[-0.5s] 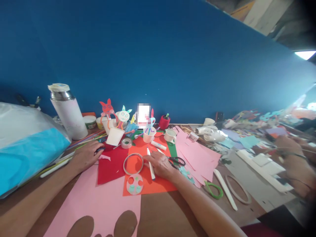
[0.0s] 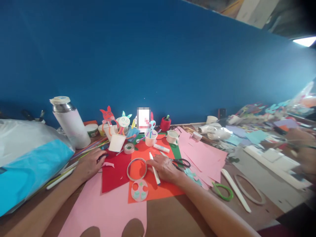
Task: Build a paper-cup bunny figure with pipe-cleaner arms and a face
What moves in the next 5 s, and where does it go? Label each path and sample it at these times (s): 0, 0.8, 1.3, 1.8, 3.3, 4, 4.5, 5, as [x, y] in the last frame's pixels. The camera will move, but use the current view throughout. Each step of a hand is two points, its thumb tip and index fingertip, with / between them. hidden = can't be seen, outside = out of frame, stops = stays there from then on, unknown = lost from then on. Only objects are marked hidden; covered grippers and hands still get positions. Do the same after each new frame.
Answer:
blue marker cap: [100, 159] [95, 157] [95, 157] [95, 157] [100, 154] [92, 154] [105, 158] [105, 158]

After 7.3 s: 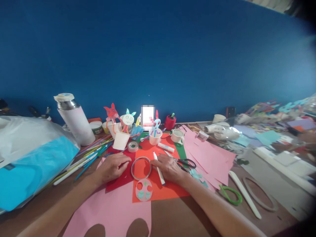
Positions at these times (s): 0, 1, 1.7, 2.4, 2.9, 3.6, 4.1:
small clear tape roll: [133, 147] [133, 147] [133, 147] [133, 146] [132, 149] [134, 154] [141, 188]
left hand: [127, 162]/[132, 162] [129, 163]/[131, 166] [128, 162]/[132, 165] [127, 152]/[135, 146] [128, 153]/[134, 148] [130, 162]/[135, 155] [137, 198]/[151, 180]

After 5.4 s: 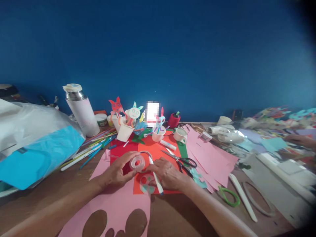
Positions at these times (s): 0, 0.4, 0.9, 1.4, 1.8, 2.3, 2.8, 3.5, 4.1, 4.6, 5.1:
white marker pen with blue end: [156, 176] [161, 169] [168, 164] [165, 161] [164, 161] [162, 163] [163, 167] [162, 172] [163, 171] [163, 166] [162, 166]
small clear tape roll: [138, 163] [137, 160] [140, 167] [149, 179] [149, 182] [151, 183] [143, 172] [147, 184] stops
left hand: [136, 170]/[139, 155] [136, 167]/[139, 152] [138, 176]/[142, 157] [146, 191]/[153, 168] [145, 193]/[154, 170] [145, 194]/[155, 173] [141, 180]/[146, 160] [142, 195]/[151, 174] [144, 196]/[153, 174] [144, 194]/[153, 174] [144, 193]/[153, 172]
right hand: [150, 184]/[147, 170] [157, 169]/[151, 166] [157, 165]/[157, 161] [159, 158]/[157, 153] [158, 160]/[155, 154] [156, 161]/[154, 155] [159, 166]/[154, 162] [158, 173]/[152, 170] [159, 172]/[152, 168] [159, 165]/[153, 159] [158, 166]/[152, 161]

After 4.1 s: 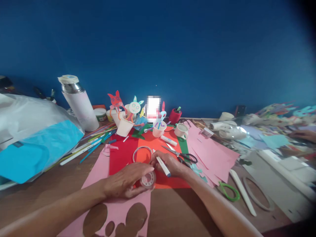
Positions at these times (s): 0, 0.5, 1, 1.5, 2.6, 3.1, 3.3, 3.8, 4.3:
white marker pen with blue end: [163, 166] [163, 161] [162, 162] [165, 159] [156, 173] [152, 179] [152, 178] [154, 168] [154, 168]
right hand: [160, 167]/[152, 163] [159, 161]/[153, 154] [158, 161]/[153, 156] [158, 158]/[153, 153] [151, 175]/[151, 175] [150, 178]/[150, 178] [151, 178]/[151, 177] [150, 174]/[152, 176] [148, 174]/[149, 174]

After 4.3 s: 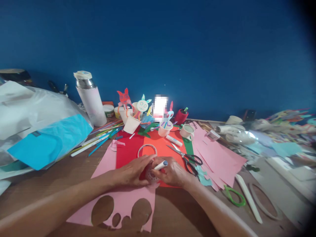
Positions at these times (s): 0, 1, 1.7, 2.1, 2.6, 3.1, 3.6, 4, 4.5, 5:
white marker pen with blue end: [160, 166] [159, 163] [154, 178] [155, 165] [155, 175] [157, 166] [155, 174] [160, 160] [178, 149] [167, 153]
small clear tape roll: [151, 174] [151, 175] [149, 174] [151, 175] [151, 174] [150, 174] [150, 175] [152, 175] [153, 174] [143, 155]
left hand: [149, 184]/[157, 160] [150, 181]/[157, 169] [149, 185]/[157, 159] [149, 184]/[155, 168] [148, 184]/[156, 159] unknown
right hand: [155, 171]/[155, 171] [156, 169]/[159, 173] [155, 175]/[153, 177] [155, 170]/[159, 175] [155, 174]/[153, 176] [155, 170]/[159, 175] [154, 173]/[153, 172] [155, 165]/[156, 171] [173, 150]/[173, 152] [168, 155]/[160, 149]

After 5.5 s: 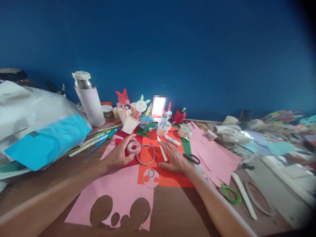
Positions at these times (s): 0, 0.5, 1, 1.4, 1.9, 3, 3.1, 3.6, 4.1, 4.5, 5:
white marker pen with blue end: [162, 149] [161, 148] [162, 147] [177, 141] [185, 140] [166, 152] [166, 153] [161, 154] [158, 152] [156, 154] [153, 155]
small clear tape roll: [134, 147] [131, 143] stops
blue marker cap: [118, 138] [118, 138] [118, 138] [118, 138] [118, 138] [118, 138] [119, 138] [123, 136] [128, 135] [133, 141] [139, 150]
left hand: [135, 153]/[136, 136] [132, 148]/[133, 134] [129, 149]/[134, 139] [132, 150]/[137, 145] [133, 152]/[137, 149] [109, 127]/[113, 126] [112, 129]/[115, 128] [118, 137]/[119, 135] [128, 138]/[128, 135] [134, 143]/[133, 141] [138, 152]/[139, 150]
right hand: [160, 164]/[159, 143] [164, 151]/[160, 145] [164, 150]/[160, 146] [176, 142]/[177, 144] [181, 140]/[180, 139] [168, 152]/[164, 150] [168, 153]/[164, 152] [161, 157]/[160, 154] [160, 155]/[159, 155] [158, 157]/[155, 154] [158, 158]/[156, 156]

